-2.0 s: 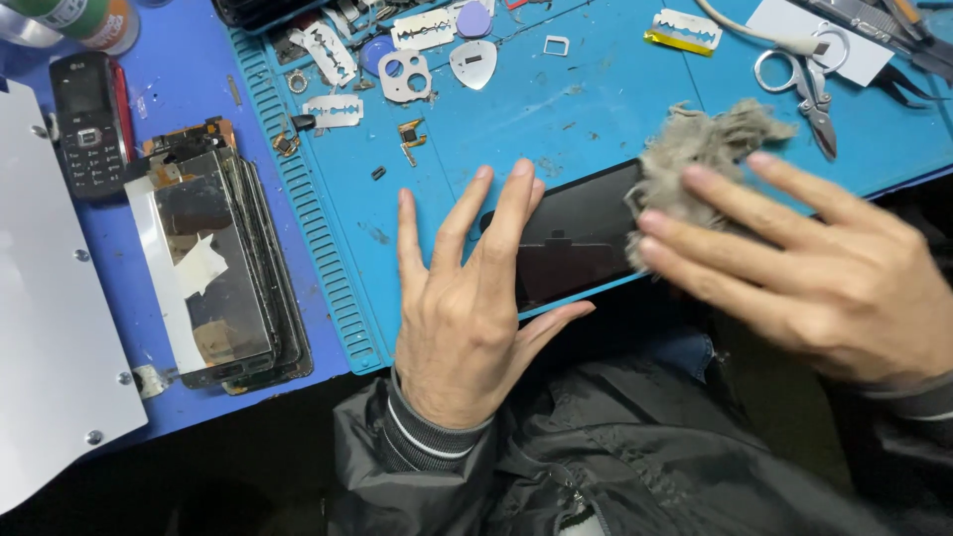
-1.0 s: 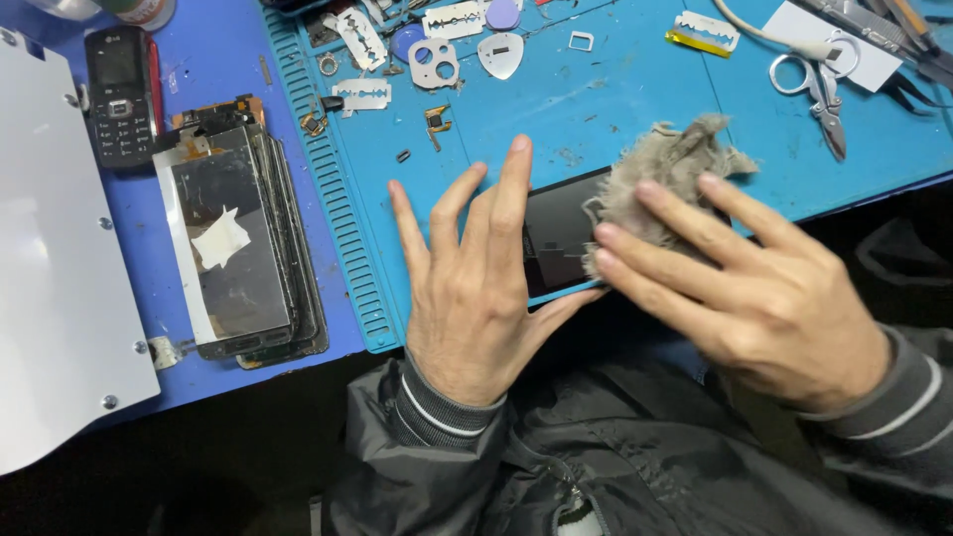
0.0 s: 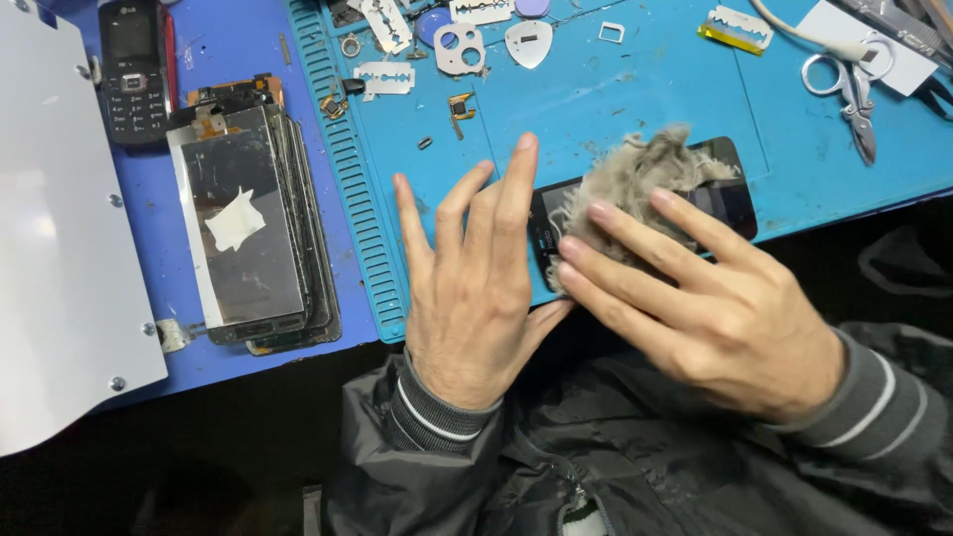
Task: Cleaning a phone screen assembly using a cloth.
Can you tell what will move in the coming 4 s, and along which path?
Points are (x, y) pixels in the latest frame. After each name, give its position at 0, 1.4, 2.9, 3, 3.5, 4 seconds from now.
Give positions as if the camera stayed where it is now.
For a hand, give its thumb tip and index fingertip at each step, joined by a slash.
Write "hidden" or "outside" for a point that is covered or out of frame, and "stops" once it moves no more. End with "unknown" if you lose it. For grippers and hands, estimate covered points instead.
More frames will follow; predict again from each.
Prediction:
frayed grey cloth: (633, 201) (612, 198) (606, 176) (605, 173) (597, 164) (599, 172)
left hand: (612, 280)/(525, 149) (595, 274)/(522, 153) (605, 302)/(521, 161) (603, 303)/(520, 163) (618, 294)/(512, 162) (615, 298)/(517, 167)
right hand: (611, 306)/(559, 269) (602, 323)/(546, 276) (564, 243)/(527, 214) (560, 227)/(522, 199) (564, 224)/(525, 194) (562, 226)/(519, 203)

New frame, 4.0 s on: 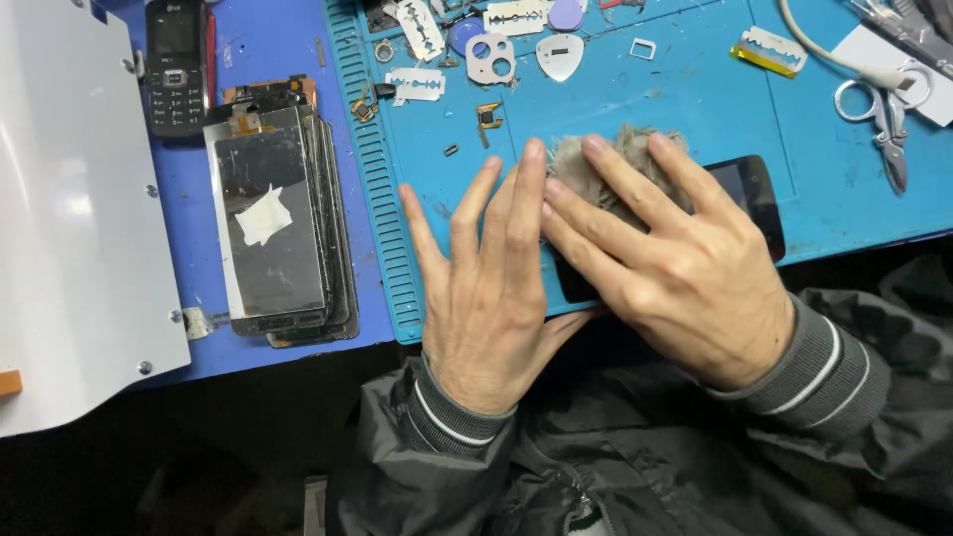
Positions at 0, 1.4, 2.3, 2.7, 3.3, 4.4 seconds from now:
black phone screen assembly: (663, 228) (657, 232) (663, 237) (654, 242) (671, 231) (706, 233)
frayed grey cloth: (619, 177) (674, 184) (678, 188) (745, 205) (794, 209) (860, 142)
left hand: (629, 304)/(539, 169) (631, 308)/(543, 173) (631, 322)/(550, 175) (646, 321)/(543, 173) (651, 308)/(558, 166) (672, 302)/(569, 163)
right hand: (580, 230)/(538, 205) (606, 257)/(570, 213) (673, 258)/(610, 214) (735, 301)/(663, 234) (767, 305)/(702, 242) (825, 218)/(764, 152)

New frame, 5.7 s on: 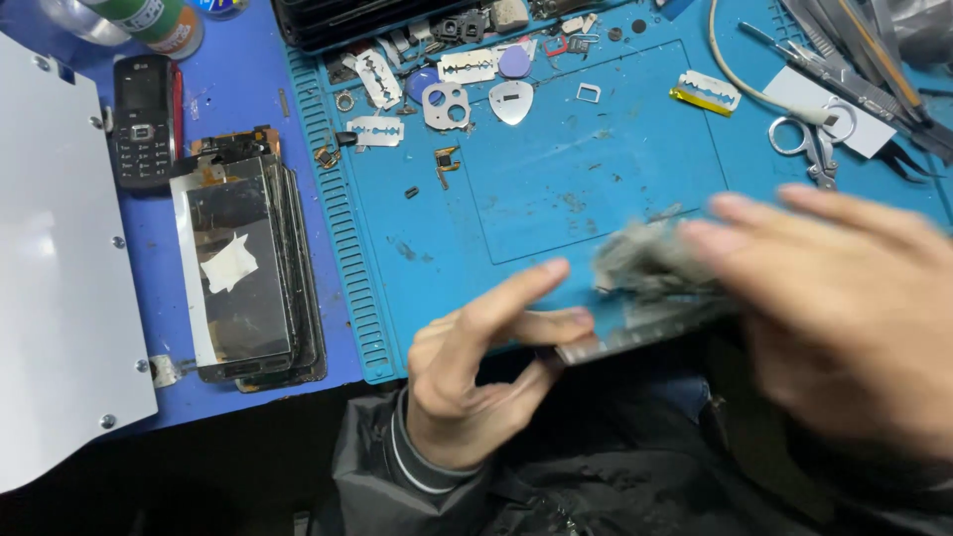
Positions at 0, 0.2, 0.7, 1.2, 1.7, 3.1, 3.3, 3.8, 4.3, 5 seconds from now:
black phone screen assembly: (658, 328) (635, 284) (599, 227) (554, 242) (508, 236) (581, 263) (525, 230) (588, 272) (584, 260) (602, 289)
frayed grey cloth: (663, 268) (873, 174) (690, 257) (667, 250) (614, 296) (658, 210) (633, 317) (662, 214) (655, 221) (685, 223)
left hand: (572, 334)/(555, 274) (547, 387)/(567, 368) (663, 334)/(676, 310) (554, 225)/(535, 185) (481, 199)/(467, 162) (592, 224)/(578, 175) (522, 190)/(512, 163) (602, 233)/(587, 201) (595, 224)/(578, 177) (621, 260)/(613, 218)
right hand: (752, 285)/(685, 234) (845, 226)/(846, 189) (657, 267)/(682, 232) (624, 272)/(648, 239) (611, 273)/(607, 262) (654, 170)/(657, 173) (615, 287)/(620, 291) (657, 174)/(661, 179) (645, 188)/(647, 186) (687, 195)/(687, 188)

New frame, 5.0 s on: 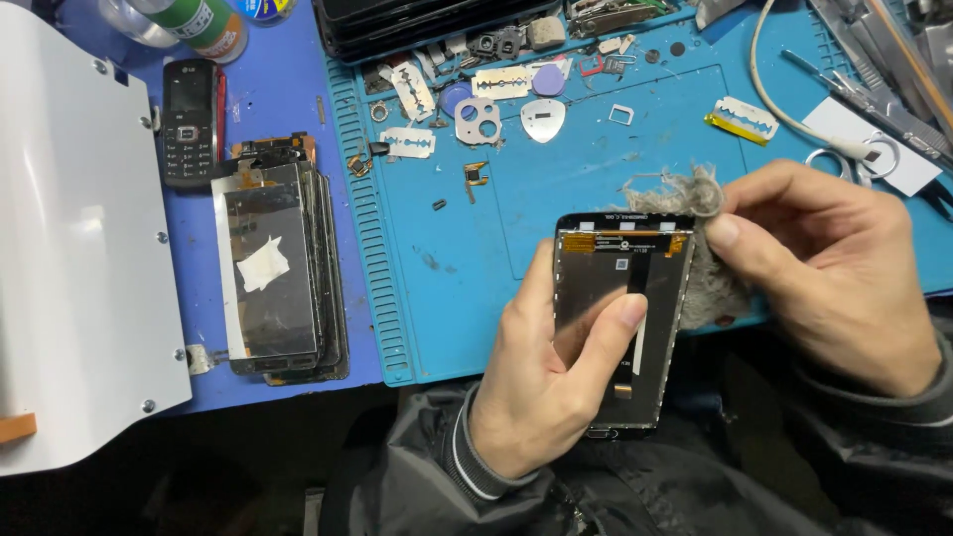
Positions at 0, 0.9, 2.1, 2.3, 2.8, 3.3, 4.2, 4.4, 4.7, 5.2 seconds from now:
black phone screen assembly: (615, 325) (502, 275) (500, 317) (479, 292) (475, 310) (478, 312) (455, 305) (450, 293) (462, 293) (466, 299)
frayed grey cloth: (706, 253) (653, 349) (641, 300) (622, 331) (621, 301) (620, 300) (606, 348) (600, 348) (611, 321) (617, 317)
left hand: (636, 297)/(629, 251) (519, 337)/(462, 173) (523, 270)/(495, 262) (487, 245)/(468, 242) (486, 260)/(474, 255) (489, 263)/(476, 258) (463, 254)/(448, 250) (453, 245)/(439, 242) (466, 245)/(452, 242) (473, 254)/(454, 251)
right hand: (709, 225)/(709, 217) (654, 286)/(668, 317) (619, 229)/(634, 257) (610, 275)/(624, 303) (603, 227)/(626, 265) (604, 221)/(619, 255) (601, 292)/(622, 316) (595, 292)/(616, 316) (597, 260)/(610, 282) (599, 253)/(616, 278)

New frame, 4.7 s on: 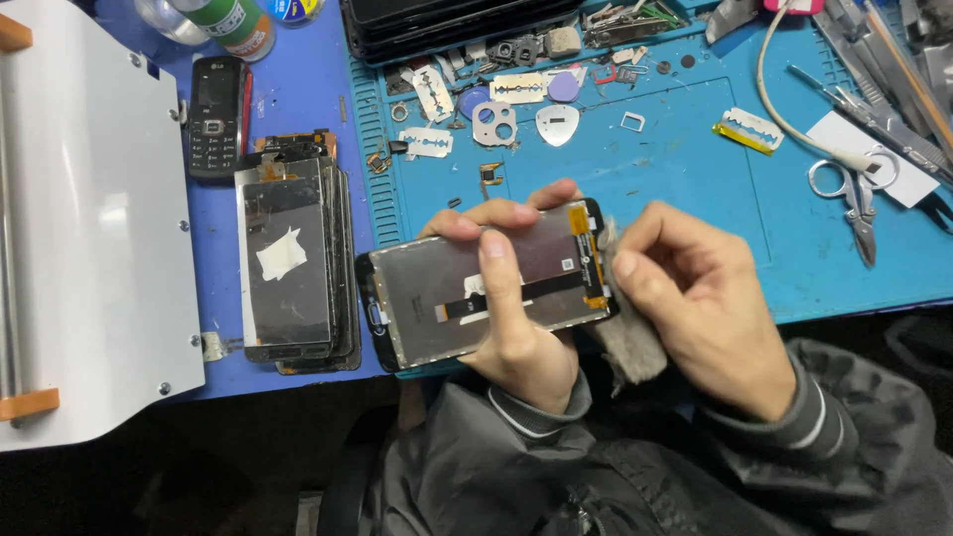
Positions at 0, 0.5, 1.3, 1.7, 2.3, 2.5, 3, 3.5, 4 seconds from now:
frayed grey cloth: (630, 320) (636, 316) (629, 325) (639, 317) (642, 318) (649, 300) (633, 317) (637, 320) (637, 310)
left hand: (493, 238)/(478, 236) (500, 247)/(480, 244) (497, 242)/(482, 243) (489, 245)/(474, 241) (495, 241)/(479, 238) (495, 239)/(476, 236) (503, 240)/(490, 235) (516, 241)/(507, 239) (518, 242)/(501, 242)
right hand: (618, 259)/(629, 281) (620, 252)/(635, 277) (606, 295)/(639, 297) (647, 288)/(637, 265) (643, 289)/(651, 288) (672, 285)/(673, 233) (638, 280)/(645, 276) (623, 274)/(645, 259) (624, 254)/(656, 255)

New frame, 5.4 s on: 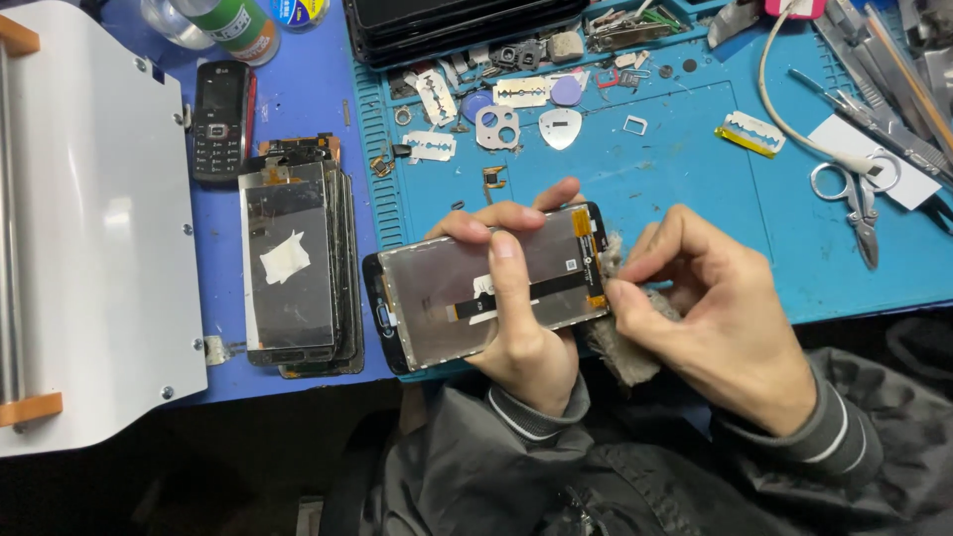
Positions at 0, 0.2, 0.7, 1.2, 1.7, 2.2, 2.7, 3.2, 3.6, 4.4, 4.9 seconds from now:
frayed grey cloth: (627, 328) (640, 305) (642, 308) (631, 347) (632, 323) (642, 297) (638, 331) (619, 391) (649, 310) (629, 339) (646, 314)
left hand: (501, 235)/(490, 239) (517, 242)/(505, 249) (521, 238)/(512, 242) (503, 237)/(488, 238) (498, 242)/(487, 241) (516, 240)/(504, 237) (504, 237)/(489, 238) (493, 234)/(473, 234) (498, 235)/(483, 234) (505, 239)/(486, 244) (512, 241)/(496, 245)
right hand: (613, 286)/(641, 286) (620, 250)/(649, 251) (628, 247)/(655, 252) (620, 309)/(646, 310) (613, 286)/(643, 286) (621, 236)/(649, 239) (614, 286)/(643, 279) (602, 362)/(627, 362) (673, 272)/(684, 268) (616, 287)/(613, 282) (616, 256)/(652, 269)

